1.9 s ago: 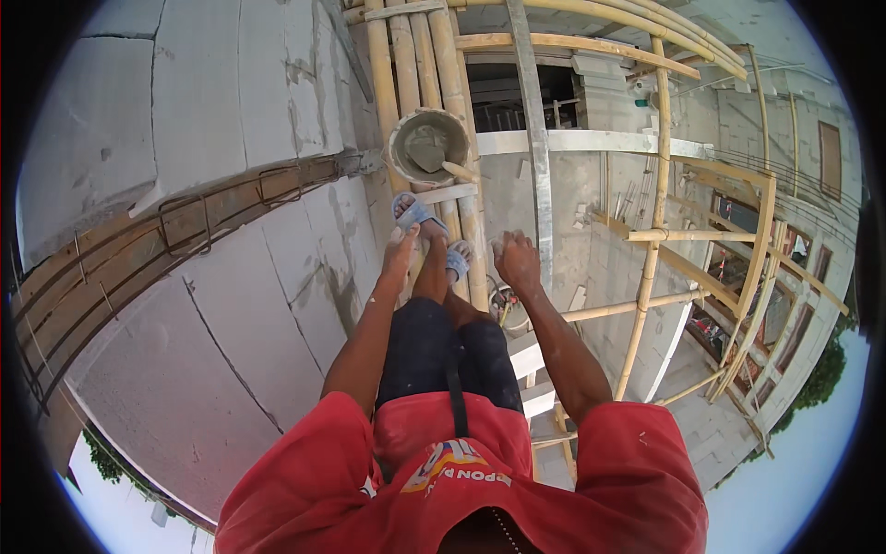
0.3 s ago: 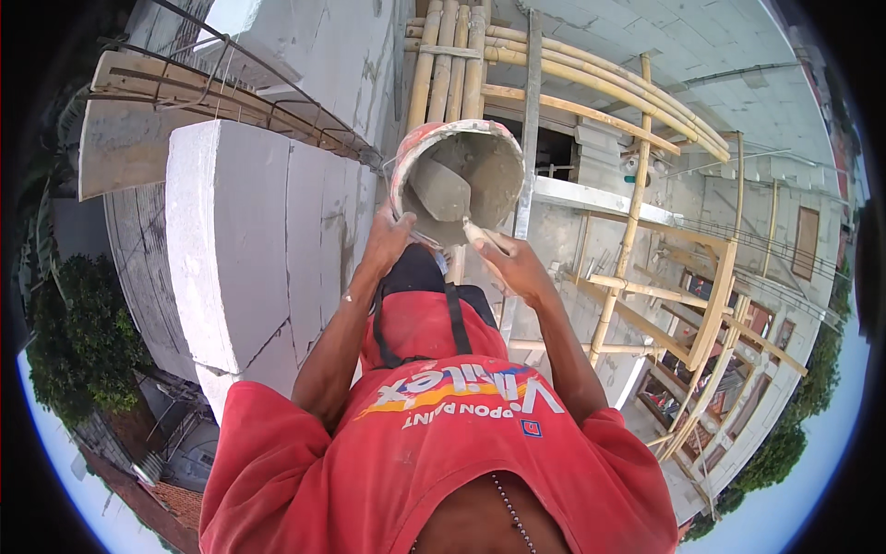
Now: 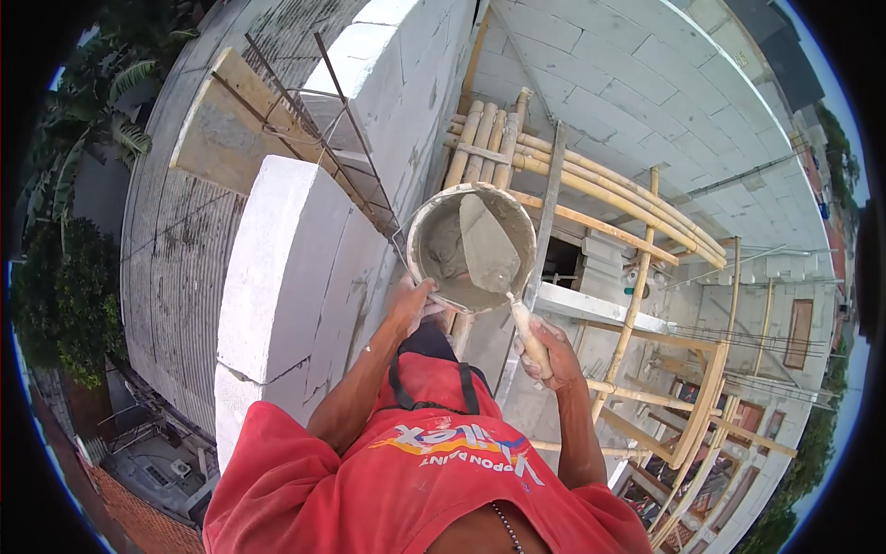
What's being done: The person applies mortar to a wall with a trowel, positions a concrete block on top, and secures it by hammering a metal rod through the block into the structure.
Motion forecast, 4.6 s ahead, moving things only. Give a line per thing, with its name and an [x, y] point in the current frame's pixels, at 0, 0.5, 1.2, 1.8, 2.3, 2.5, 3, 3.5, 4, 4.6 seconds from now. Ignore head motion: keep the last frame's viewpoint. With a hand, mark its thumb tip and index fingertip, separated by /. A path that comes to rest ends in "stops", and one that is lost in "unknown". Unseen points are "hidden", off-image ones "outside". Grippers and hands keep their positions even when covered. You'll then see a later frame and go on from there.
mortar bucket: [471, 248] [468, 242] [462, 220] [468, 171] [481, 126] [478, 113] [482, 108] [477, 118] [475, 113] [461, 118]
trowel with wooden handle: [496, 263] [427, 1] [418, 4] [518, 153] [485, 140] [498, 123] outside outside outside [451, 3]
left hand: [433, 285]/[430, 272] [435, 279]/[432, 271] [431, 260]/[428, 249] [441, 200]/[433, 184] [446, 154]/[442, 144] [445, 144]/[437, 138] [454, 140]/[446, 136] [453, 153]/[445, 145] [451, 146]/[445, 142] [437, 151]/[430, 150]
right hand: [537, 322]/[515, 319] [459, 53]/[472, 27] [426, 5]/[441, 21] [581, 184]/[577, 188] [529, 169]/[527, 173] [558, 152]/[547, 160] outside outside outside [515, 20]/[499, 40]

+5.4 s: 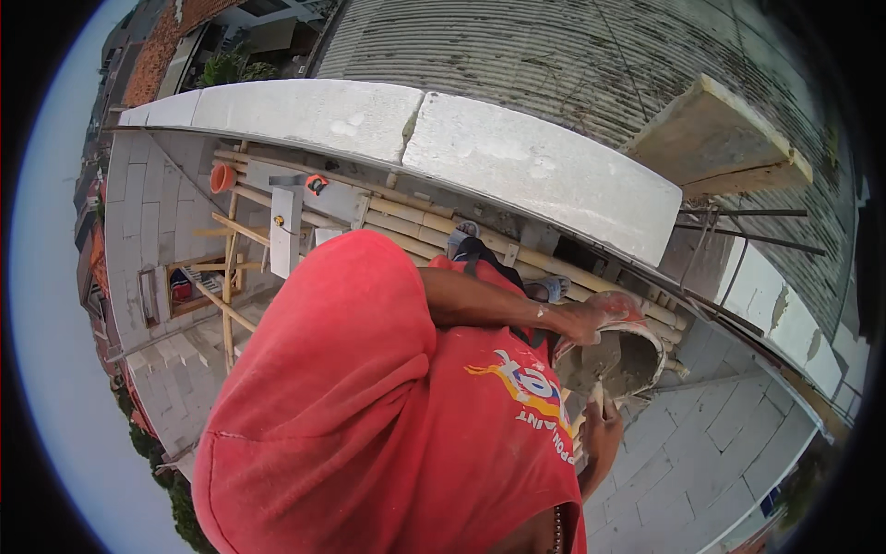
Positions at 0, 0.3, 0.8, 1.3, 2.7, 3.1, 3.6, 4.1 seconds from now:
mortar bucket: [612, 352] [591, 348] [543, 314] [535, 299] [440, 227] [438, 232] [424, 230] [408, 230]
trowel with wooden handle: [599, 377] [578, 357] [563, 366] outside [288, 5] [302, 46] [339, 15] [226, 47]
left hand: [595, 339]/[633, 313] [564, 324]/[600, 305] [519, 288]/[525, 285] [523, 274]/[542, 254] [418, 251]/[421, 242] [418, 255]/[419, 245] [405, 259]/[409, 250] [391, 254]/[399, 254]
right hand: [592, 401]/[593, 395] [562, 411]/[555, 404] [537, 444]/[543, 412] [242, 32]/outside [306, 0]/[317, 10] [305, 20]/[331, 22] [365, 2]/outside [237, 26]/[250, 9]

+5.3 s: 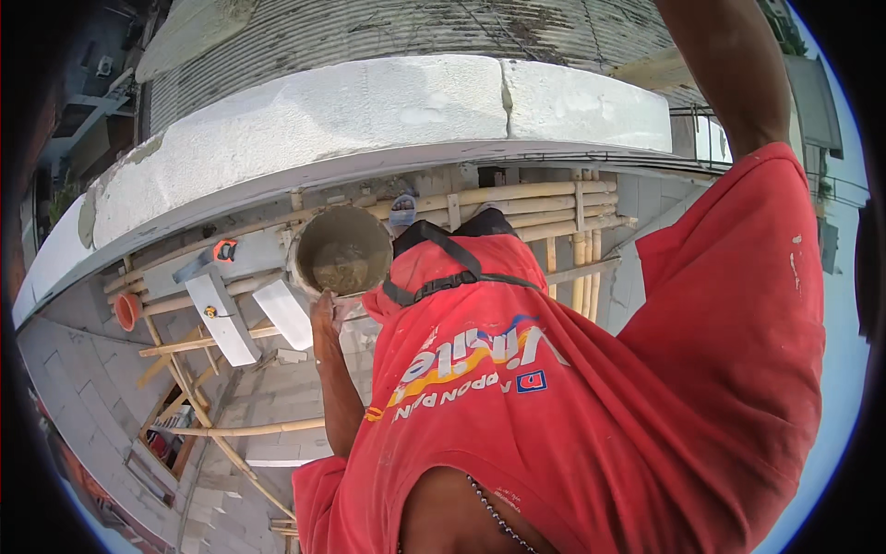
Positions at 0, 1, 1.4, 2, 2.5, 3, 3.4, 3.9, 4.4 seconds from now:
mortar bucket: [342, 252] [362, 216] [424, 220] [506, 226] [519, 230] [539, 229] [546, 237] [581, 253] [612, 242]
trowel with wooden handle: [201, 28] [487, 186] [554, 225] [532, 257] [550, 268] [553, 265] [557, 264] [567, 243] [612, 260]
left hand: [327, 283]/[334, 284] [331, 240]/[335, 244] [395, 225]/[395, 229] [490, 212]/[480, 206] [500, 214]/[499, 206] [522, 217]/[515, 209] [524, 219]/[523, 210] [566, 223]/[570, 218] [592, 220]/[591, 215]
right hand: outside [506, 225]/[507, 219] [553, 264]/[549, 265] [519, 292]/[521, 289] [543, 290]/[540, 291] [550, 300]/[541, 297] [549, 289]/[545, 294] [564, 272]/[554, 270] [597, 287]/[589, 273]

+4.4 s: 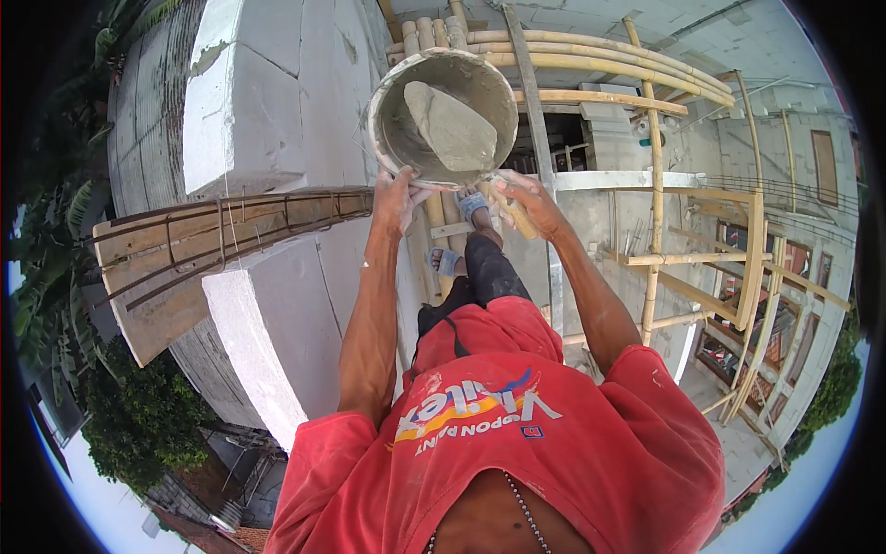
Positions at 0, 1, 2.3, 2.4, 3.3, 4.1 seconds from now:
mortar bucket: [443, 119] [440, 214] [433, 184] [431, 169] [433, 98] [387, 104]
trowel with wooden handle: [464, 143] [316, 127] [286, 133] [322, 131] [430, 134] [395, 43]
left hand: [412, 170]/[408, 159] [415, 261]/[419, 263] [410, 219]/[414, 220] [397, 209]/[404, 203] [396, 127]/[390, 118] [371, 131]/[365, 135]
right hand: [501, 183]/[486, 176] [342, 158]/[347, 143] [328, 172]/[334, 149] [372, 160]/[372, 143] [462, 133]/[463, 138] [426, 53]/[419, 70]

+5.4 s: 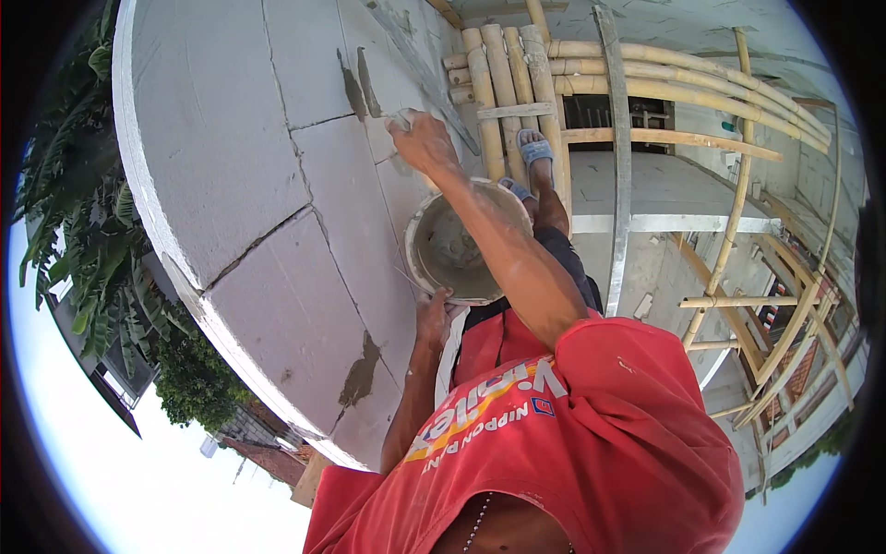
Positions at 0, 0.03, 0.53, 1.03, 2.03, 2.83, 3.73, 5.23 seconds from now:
mortar bucket: [462, 244] [460, 245] [465, 216] [501, 194] [485, 232] [478, 230] [479, 233] [457, 170]
trowel with wooden handle: [371, 97] [370, 110] [483, 201] [488, 229] [355, 162] [363, 137] [374, 150] [471, 204]
left hand: [448, 290]/[444, 280] [447, 289]/[443, 280] [449, 262]/[440, 250] [466, 245]/[452, 216] [466, 280]/[464, 273] [460, 271]/[463, 269] [459, 277]/[457, 268] [426, 232]/[413, 214]
right hand: [386, 128]/[396, 128] [391, 139]/[400, 137] [526, 228]/[524, 228] [512, 233]/[522, 227] [384, 204]/[391, 184] [392, 162]/[393, 178] [391, 182]/[403, 186] [518, 218]/[520, 233]

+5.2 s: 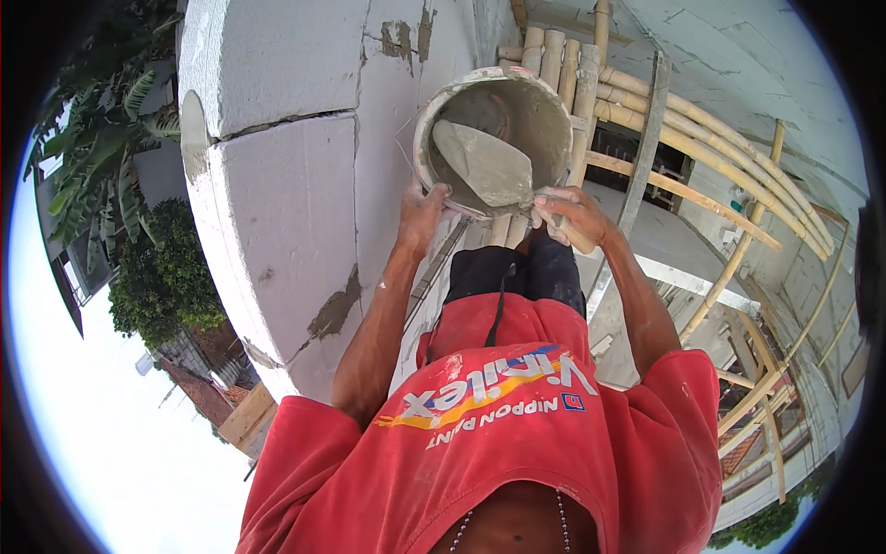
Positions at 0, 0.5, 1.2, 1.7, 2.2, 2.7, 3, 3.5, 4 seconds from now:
mortar bucket: [493, 141] [497, 215] [500, 207] [501, 210] [501, 212] [502, 211] [505, 217] [517, 198] [522, 142]
trowel with wooden handle: [500, 175] [349, 153] [350, 195] [317, 176] [353, 188] [362, 201] [350, 188] [345, 204] [604, 172]
left hand: [445, 188]/[435, 169] [460, 253]/[456, 245] [462, 245]/[466, 239] [464, 260]/[468, 255] [465, 253]/[470, 246] [462, 256]/[468, 249] [468, 252]/[474, 245] [485, 235]/[490, 225] [487, 186]/[470, 154]
right hand: [541, 201]/[537, 217] [408, 182]/[407, 158] [390, 242]/[397, 216] [375, 216]/[376, 191] [374, 247]/[384, 232] [396, 258]/[391, 249] [373, 250]/[385, 231] [374, 256]/[381, 244] [619, 261]/[629, 222]

